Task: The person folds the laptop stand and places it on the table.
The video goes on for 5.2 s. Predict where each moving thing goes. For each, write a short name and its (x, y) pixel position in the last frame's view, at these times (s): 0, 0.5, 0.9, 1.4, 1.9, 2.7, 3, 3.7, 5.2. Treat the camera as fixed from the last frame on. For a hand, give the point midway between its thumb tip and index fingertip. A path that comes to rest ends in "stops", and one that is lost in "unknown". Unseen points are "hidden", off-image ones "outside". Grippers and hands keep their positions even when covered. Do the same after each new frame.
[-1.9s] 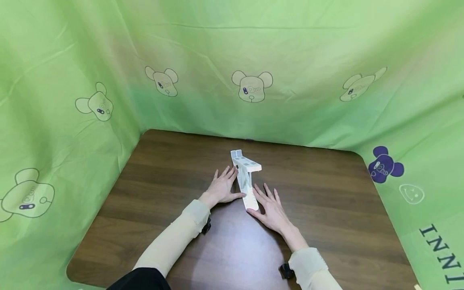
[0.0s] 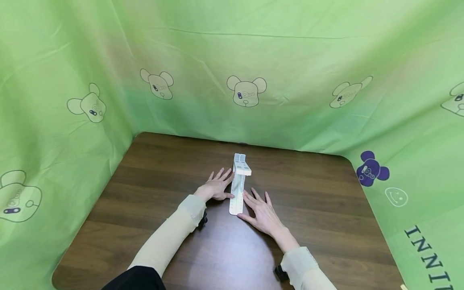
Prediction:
white folding laptop stand: (239, 182) (239, 182) (239, 182) (239, 182) (239, 182) (239, 181) (239, 180) (240, 176) (240, 170)
right hand: (253, 204) (252, 204) (253, 204) (256, 199) (264, 172) (258, 168) (259, 163) (260, 151) (261, 135)

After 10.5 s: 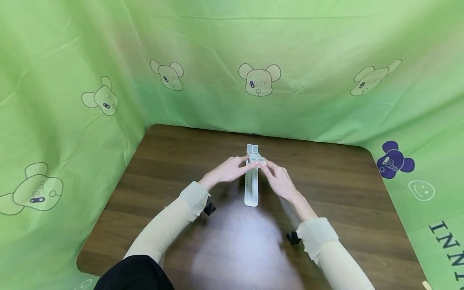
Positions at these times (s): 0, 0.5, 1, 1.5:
left hand: (265, 158) (264, 171) (262, 182) (260, 188)
right hand: (273, 160) (270, 173) (269, 184) (266, 190)

